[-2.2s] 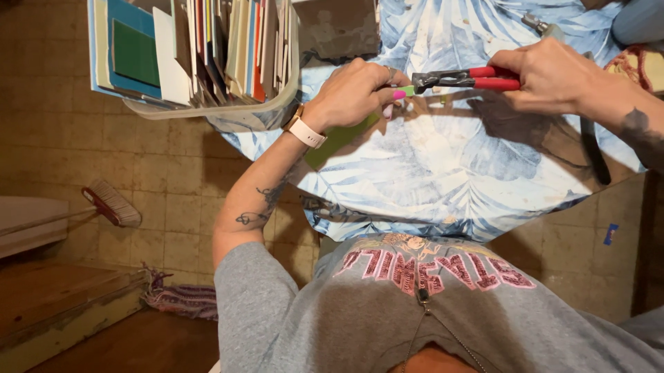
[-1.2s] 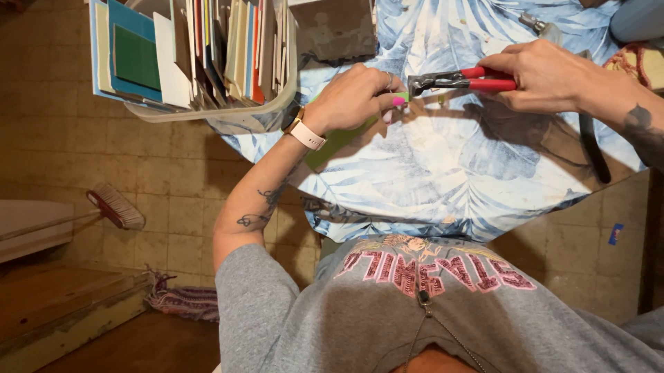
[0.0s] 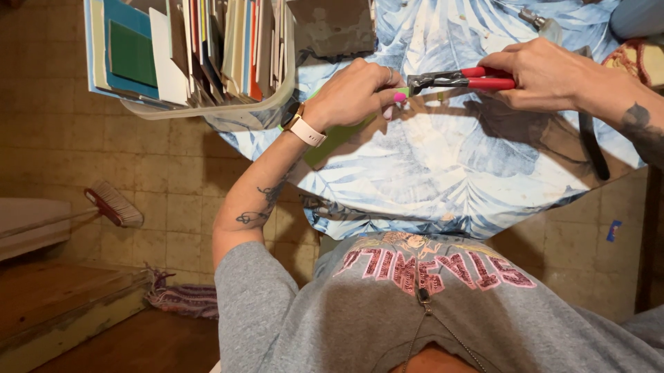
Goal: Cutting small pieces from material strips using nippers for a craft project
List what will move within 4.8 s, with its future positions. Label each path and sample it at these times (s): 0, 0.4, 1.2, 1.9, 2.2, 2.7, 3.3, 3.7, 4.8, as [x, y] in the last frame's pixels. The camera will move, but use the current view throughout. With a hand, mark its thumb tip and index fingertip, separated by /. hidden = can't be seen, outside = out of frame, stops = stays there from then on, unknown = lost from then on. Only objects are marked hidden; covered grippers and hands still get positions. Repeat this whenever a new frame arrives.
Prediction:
right hand: [504, 92]/[490, 76] [502, 91]/[484, 71] [502, 92]/[495, 80] [496, 96]/[493, 83] [493, 92]/[498, 83] [493, 89]/[479, 66] [492, 92]/[479, 70] [490, 94]/[485, 78] [496, 90]/[483, 68]

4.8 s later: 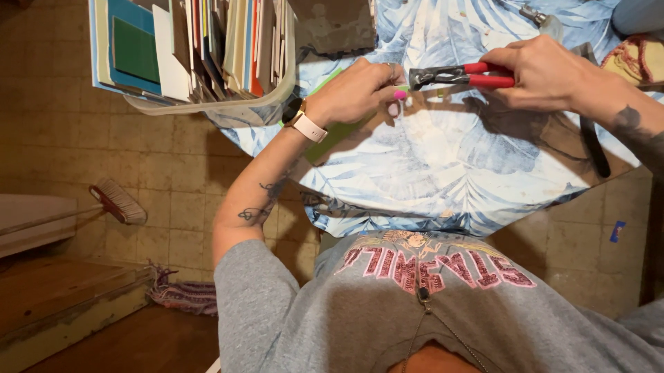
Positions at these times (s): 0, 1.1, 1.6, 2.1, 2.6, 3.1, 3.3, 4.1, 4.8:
red-handled tile nippers: [466, 75] [462, 77] [464, 77] [463, 79] [464, 81] [464, 84] [465, 84] [467, 76] [564, 100]
narrow green tile strip with tan back: [399, 88] [398, 92] [399, 92] [399, 92] [401, 93] [401, 95] [401, 94] [400, 92] [421, 118]
left hand: [409, 88]/[397, 103] [402, 91]/[388, 106] [403, 90]/[387, 107] [405, 92]/[392, 108] [406, 91]/[392, 109] [406, 94]/[397, 111] [408, 95]/[398, 113] [402, 90]/[392, 104] [426, 123]/[422, 114]
right hand: [497, 88]/[484, 67] [482, 92]/[477, 69] [484, 92]/[476, 69] [484, 93]/[473, 70] [493, 92]/[485, 81] [494, 96]/[486, 81] [495, 93]/[491, 82] [498, 92]/[484, 69] [531, 128]/[506, 124]

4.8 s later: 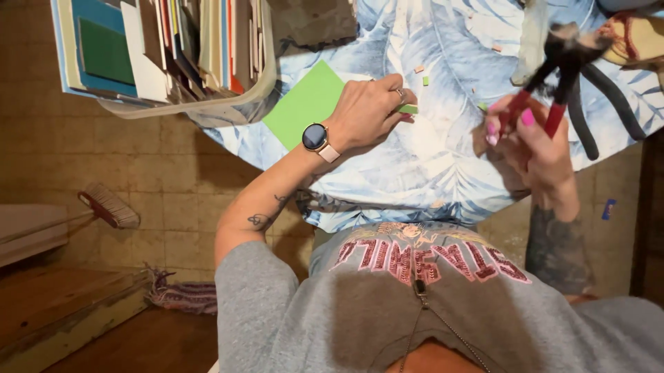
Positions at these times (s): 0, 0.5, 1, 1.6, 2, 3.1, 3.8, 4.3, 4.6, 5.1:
red-handled tile nippers: [550, 85] [565, 110] [572, 106] [497, 45] [508, 30] outside outside outside outside outside
narrow green tile strip with tan back: [407, 109] [447, 29] [432, 36] [412, 46] [437, 30] outside outside hidden hidden hidden
left hand: [411, 113]/[408, 104] [445, 23]/[441, 33] unknown
right hand: [517, 116]/[492, 112] [525, 133]/[503, 125] [528, 131]/[505, 124] [520, 62]/[507, 29] [553, 45]/[517, 12] [574, 21]/outside [550, 3]/outside outside outside outside

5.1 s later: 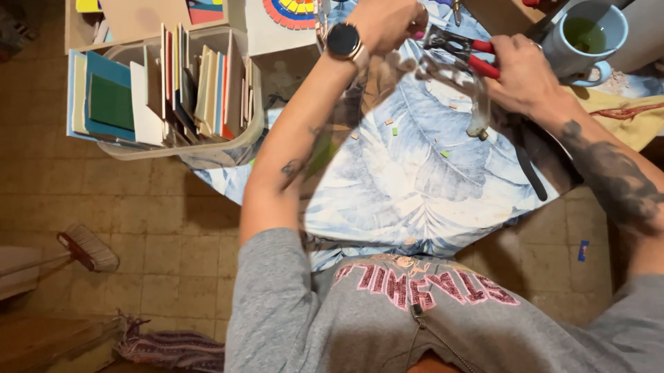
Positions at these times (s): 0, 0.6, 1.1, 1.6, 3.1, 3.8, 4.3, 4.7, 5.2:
red-handled tile nippers: [470, 53] [490, 106] [496, 147] [413, 131] [510, 151] [518, 154] [517, 153] [512, 154] [507, 154]
narrow green tile strip with tan back: hidden [346, 137] [329, 137] [368, 130] [400, 127] [425, 86] [431, 83] [369, 93] [381, 190]
small green tile piece: [445, 153] [445, 153] [445, 153] [381, 153] hidden hidden hidden hidden hidden
left hand: [416, 29]/[415, 33] [350, 135]/[332, 149] [347, 146]/[343, 118] [362, 138]/[365, 141] [400, 143]/[389, 133] [432, 114]/[447, 72] [441, 106]/[438, 71] [386, 106]/[374, 110] [371, 197]/[379, 197]
right hand: [469, 67]/[490, 52] [486, 122]/[489, 121] [468, 166]/[456, 154] [396, 156]/[387, 149] [481, 175]/[468, 172] [484, 178]/[472, 173] [483, 179]/[469, 173] [480, 179]/[465, 175] [477, 180]/[464, 174]

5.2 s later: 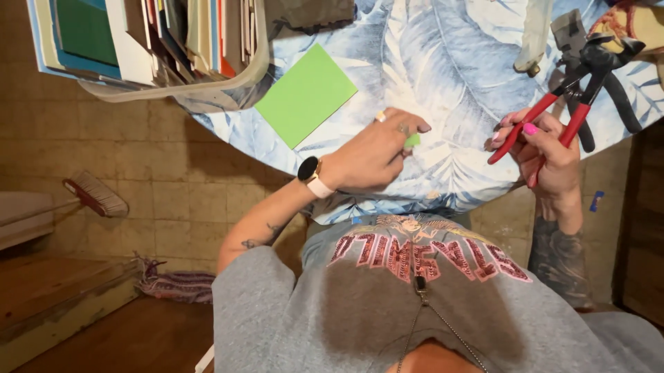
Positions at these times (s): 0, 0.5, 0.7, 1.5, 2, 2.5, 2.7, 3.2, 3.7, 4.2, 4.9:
red-handled tile nippers: [569, 98] [524, 57] [500, 42] [468, 59] [466, 60] [467, 61] [468, 61] [462, 65] [463, 58] [491, 43] [510, 35]
narrow green tile strip with tan back: [411, 141] [406, 60] [407, 64] [398, 72] [398, 74] [400, 76] [401, 75] [397, 78] [394, 73] [398, 78] hidden
left hand: [399, 148]/[407, 149] [401, 75]/[388, 79] [409, 67]/[375, 80] [402, 70]/[374, 84] [400, 72]/[377, 88] [403, 75]/[379, 87] [406, 75]/[380, 87] [403, 77]/[383, 99] [401, 73]/[391, 91] [401, 76]/[388, 93] [420, 88]/[407, 74]
right hand: [525, 130]/[508, 122] [538, 75]/[524, 59] [529, 63]/[514, 33] [500, 71]/[479, 44] [500, 74]/[481, 49] [500, 76]/[485, 54] [504, 76]/[490, 57] [487, 78]/[487, 62] [485, 72]/[487, 53] [507, 66]/[506, 44] [504, 54]/[516, 59]

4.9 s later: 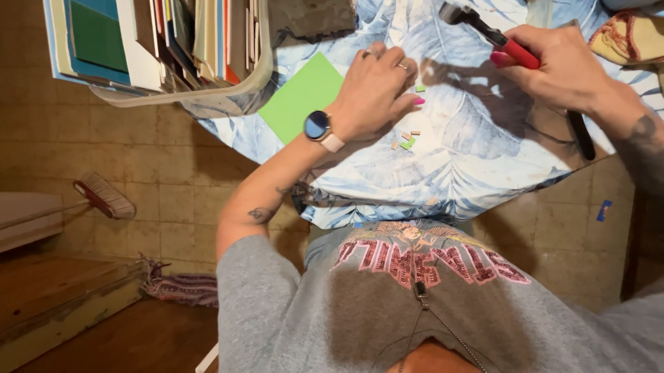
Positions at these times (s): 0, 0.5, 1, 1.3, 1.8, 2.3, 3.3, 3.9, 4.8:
red-handled tile nippers: [504, 44] [481, 19] outside outside outside outside outside outside outside
small green tile piece: [420, 88] hidden hidden hidden outside outside outside stops
left hand: [416, 94]/[404, 81] [448, 67]/[438, 61] [471, 8]/[472, 16] outside outside outside outside outside outside
right hand: [498, 62]/[511, 66] [451, 66]/[459, 61] [479, 3]/[500, 1] outside outside outside outside outside [532, 3]/outside

